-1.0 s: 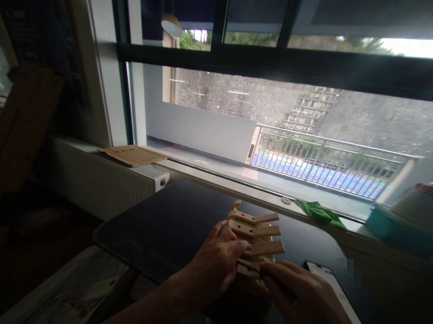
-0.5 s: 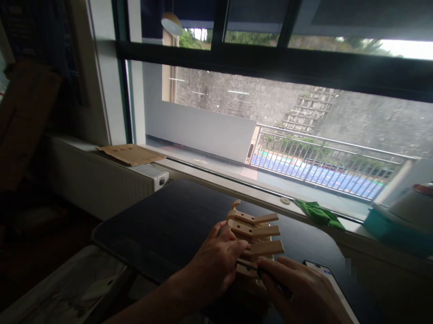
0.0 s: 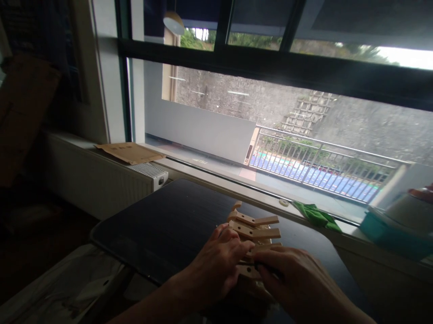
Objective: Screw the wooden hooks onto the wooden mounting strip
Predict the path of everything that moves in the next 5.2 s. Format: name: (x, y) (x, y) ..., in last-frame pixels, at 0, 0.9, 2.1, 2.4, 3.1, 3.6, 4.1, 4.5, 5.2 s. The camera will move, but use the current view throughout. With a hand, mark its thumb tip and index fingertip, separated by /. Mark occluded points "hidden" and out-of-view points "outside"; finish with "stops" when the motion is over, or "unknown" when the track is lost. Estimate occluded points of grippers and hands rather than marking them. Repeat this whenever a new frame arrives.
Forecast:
black-handled screwdriver: (265, 267) (248, 256) (248, 247) (250, 245) (251, 250) (250, 246) (248, 242) (250, 242) (251, 245)
left hand: (232, 269)/(256, 247) (231, 265)/(232, 250) (235, 267)/(237, 261) stops
right hand: (261, 270)/(248, 272) (252, 257)/(258, 270) (253, 251)/(253, 262) (249, 249)/(252, 256) (258, 256)/(257, 261) (251, 250)/(255, 257) (254, 248)/(255, 255) (250, 250)/(250, 249) (253, 252)/(250, 251)

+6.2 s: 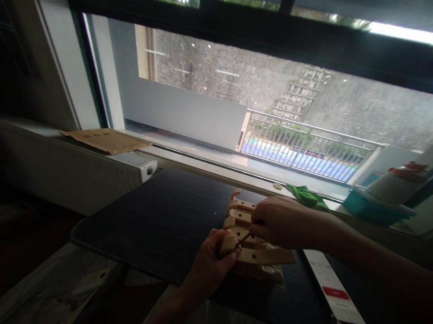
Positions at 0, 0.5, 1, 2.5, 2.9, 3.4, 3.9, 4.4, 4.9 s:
black-handled screwdriver: (253, 231) (254, 234) (255, 233) (249, 232) (251, 232) (251, 232) (252, 228) (249, 231) (243, 238)
right hand: (253, 228)/(261, 235) (257, 235)/(264, 244) (257, 234)/(258, 243) (251, 232)/(254, 235) (260, 237)/(261, 238) (255, 239)/(255, 237) (256, 237)/(262, 240) (248, 240)/(264, 239) (249, 242)/(258, 248)

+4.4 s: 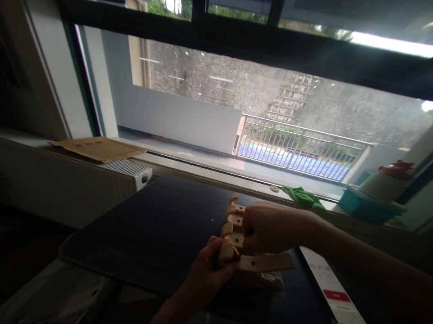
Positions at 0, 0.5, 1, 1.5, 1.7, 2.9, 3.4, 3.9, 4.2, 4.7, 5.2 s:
black-handled screwdriver: (248, 238) (242, 245) (251, 246) (250, 246) (245, 244) (252, 248) (247, 244) (246, 240) stops
right hand: (247, 247)/(262, 245) (248, 249)/(257, 255) (255, 252)/(251, 252) (250, 249)/(253, 250) (250, 248)/(256, 257) (253, 253)/(253, 254) (246, 248)/(254, 248) (250, 242)/(256, 245) (248, 248)/(254, 246) (248, 245)/(252, 247) (255, 243)/(256, 251)

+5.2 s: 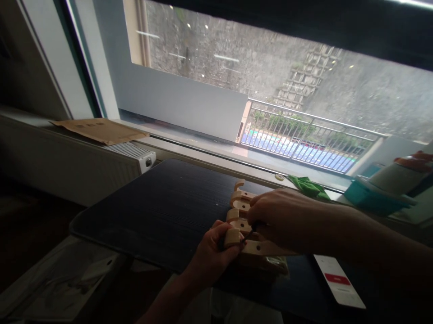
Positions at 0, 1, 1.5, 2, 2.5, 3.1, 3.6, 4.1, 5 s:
black-handled screwdriver: (256, 226) (256, 224) (256, 223) (272, 217) (271, 229) (272, 227) (270, 227) (262, 223) (255, 232)
right hand: (262, 228)/(263, 236) (255, 225)/(264, 230) (253, 224)/(265, 232) (267, 218)/(278, 230) (266, 228)/(282, 243) (265, 226)/(278, 241) (263, 228)/(277, 241) (258, 225)/(273, 237) (255, 238)/(260, 239)

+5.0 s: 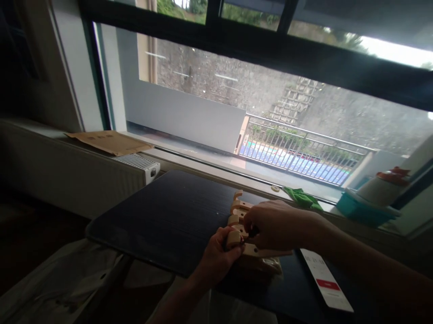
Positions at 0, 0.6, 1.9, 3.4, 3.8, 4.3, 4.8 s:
wooden hook: (251, 250) (250, 249) (246, 247) (241, 248) (245, 251) (243, 251) (247, 250)
right hand: (252, 238)/(256, 239) (259, 233)/(258, 236) (250, 235)/(255, 239) (254, 236)/(254, 242) (251, 237)/(258, 242) (253, 231)/(253, 237) (255, 234)/(252, 237)

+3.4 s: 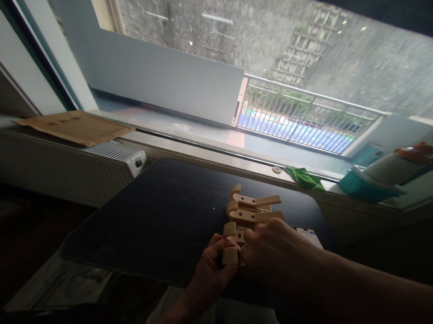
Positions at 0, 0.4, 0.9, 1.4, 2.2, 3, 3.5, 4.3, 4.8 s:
right hand: (255, 261)/(255, 266) (252, 262)/(260, 265) (254, 255)/(254, 262) (256, 258)/(253, 260) (256, 252)/(252, 259) (259, 256)/(262, 265) (262, 255)/(265, 267) (259, 259)/(259, 266) (258, 261)/(257, 265)

